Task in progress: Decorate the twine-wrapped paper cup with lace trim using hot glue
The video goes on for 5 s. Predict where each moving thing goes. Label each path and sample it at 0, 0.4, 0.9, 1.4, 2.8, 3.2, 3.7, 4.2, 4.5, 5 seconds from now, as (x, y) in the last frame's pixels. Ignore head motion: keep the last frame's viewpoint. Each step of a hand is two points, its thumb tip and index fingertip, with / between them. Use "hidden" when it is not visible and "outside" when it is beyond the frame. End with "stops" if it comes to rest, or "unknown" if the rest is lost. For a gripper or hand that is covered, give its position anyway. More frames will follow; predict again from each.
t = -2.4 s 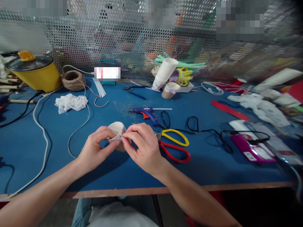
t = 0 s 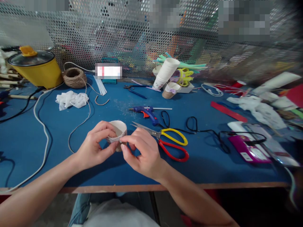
twine-wrapped paper cup with white lace trim: (117, 135) (118, 139) (119, 138) (120, 151) (121, 152) (120, 156) (118, 157) (117, 139) (116, 134) (112, 129)
left hand: (117, 141)/(117, 144) (117, 141)/(117, 143) (117, 142)/(117, 144) (117, 142)/(113, 146) (120, 149)/(116, 152) (116, 150)/(112, 153) (112, 148)/(109, 151) (115, 138)/(113, 124) (119, 136)/(111, 113) (118, 141)/(107, 107)
right hand: (125, 144)/(120, 143) (128, 143)/(123, 141) (131, 141)/(127, 139) (138, 134)/(140, 137) (138, 130)/(125, 138) (139, 131)/(124, 138) (135, 134)/(124, 136) (118, 141)/(121, 117) (115, 140)/(123, 115) (129, 130)/(128, 117)

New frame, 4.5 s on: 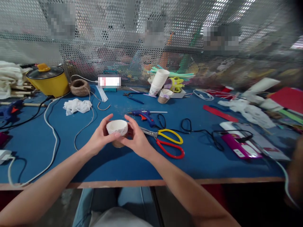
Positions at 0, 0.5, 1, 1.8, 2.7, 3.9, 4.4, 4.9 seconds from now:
twine-wrapped paper cup with white lace trim: (117, 132) (114, 127) (118, 132) (116, 141) (119, 142) (119, 144) (120, 143) (124, 135)
left hand: (120, 133)/(113, 116) (119, 137)/(109, 109) (121, 143)/(115, 113) (112, 123)/(122, 125) (127, 147)/(118, 121) (112, 124)/(109, 122) (114, 125)/(107, 128) (115, 126)/(112, 129)
right hand: (117, 137)/(123, 116) (129, 127)/(127, 117) (126, 129)/(126, 118) (135, 117)/(136, 121) (123, 137)/(120, 134) (122, 139)/(122, 139) (123, 137)/(125, 137) (128, 129)/(130, 129)

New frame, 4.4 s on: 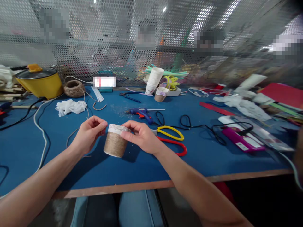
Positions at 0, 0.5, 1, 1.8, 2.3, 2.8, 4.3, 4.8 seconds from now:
twine-wrapped paper cup with white lace trim: (116, 141) (121, 131) (118, 133) (116, 135) (115, 135) (115, 134) (117, 129) (106, 119)
left hand: (110, 121)/(103, 125) (111, 122)/(107, 126) (124, 139)/(118, 120) (115, 124)/(122, 128) (113, 123)/(121, 127) (113, 123)/(120, 127) (122, 143)/(111, 111) (111, 125)/(101, 107)
right hand: (120, 133)/(122, 133) (126, 124)/(128, 124) (118, 137)/(120, 126) (122, 134)/(118, 120) (117, 140)/(115, 124) (116, 142)/(112, 125) (140, 111)/(141, 119) (131, 116)/(133, 120)

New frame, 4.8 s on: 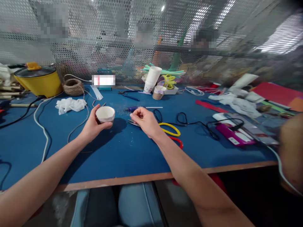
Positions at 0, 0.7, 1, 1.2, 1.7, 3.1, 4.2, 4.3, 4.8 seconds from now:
left hand: (111, 122)/(101, 105) (133, 146)/(127, 124) (172, 187)/(160, 149) (189, 194)/(177, 151) (149, 144)/(155, 147) (93, 109)/(91, 112) (93, 107)/(92, 108) (92, 107)/(92, 108) (95, 108)/(94, 108)
right hand: (131, 113)/(132, 117) (139, 123)/(139, 123) (140, 119)/(139, 119) (149, 115)/(147, 117) (140, 119)/(144, 123) (124, 118)/(128, 128) (124, 126)/(125, 124) (124, 125)/(124, 124) (128, 114)/(134, 126)

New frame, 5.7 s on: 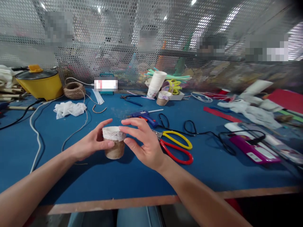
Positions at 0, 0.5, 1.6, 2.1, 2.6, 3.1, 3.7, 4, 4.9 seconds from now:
twine-wrapped paper cup with white lace trim: (114, 142) (114, 142) (104, 124) (90, 115) (94, 118) (73, 97) (115, 102) (116, 125) (129, 147)
long loose strand of twine: (74, 133) (74, 133) (74, 133) (74, 133) (74, 133) (63, 139) (66, 135) (72, 133) (72, 133)
left hand: (115, 142)/(114, 120) (116, 145)/(114, 120) (98, 118)/(105, 116) (88, 112)/(87, 111) (97, 119)/(95, 109) (81, 103)/(74, 89) (120, 107)/(110, 88) (121, 132)/(112, 111) (115, 135)/(122, 135)
right hand: (126, 137)/(117, 131) (124, 138)/(118, 132) (116, 138)/(119, 134) (89, 173)/(100, 141) (190, 201)/(194, 183) (71, 168)/(77, 157) (73, 175)/(71, 165) (126, 144)/(129, 143) (136, 135)/(121, 137)

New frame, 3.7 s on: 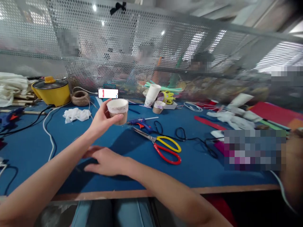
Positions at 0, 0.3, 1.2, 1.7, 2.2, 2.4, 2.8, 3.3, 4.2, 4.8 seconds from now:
twine-wrapped paper cup with white lace trim: (118, 112) (118, 130) (129, 147) (126, 141) (127, 139) (125, 142) (124, 141) (125, 142) (128, 134) (124, 135)
left hand: (123, 116)/(114, 100) (122, 136)/(115, 118) (119, 137)/(124, 138) (115, 132)/(116, 137) (121, 141)/(125, 133) (122, 142)/(126, 144) (114, 132)/(116, 135) (119, 136)/(120, 139) (117, 137)/(117, 140) (109, 135)/(109, 138)
right hand: (84, 169)/(81, 162) (126, 146)/(129, 145) (134, 138)/(122, 140) (135, 133)/(122, 139) (130, 140)/(122, 134) (127, 143)/(121, 137) (128, 140)/(121, 137) (127, 138)/(121, 139) (128, 135)/(125, 131) (123, 145)/(124, 128)

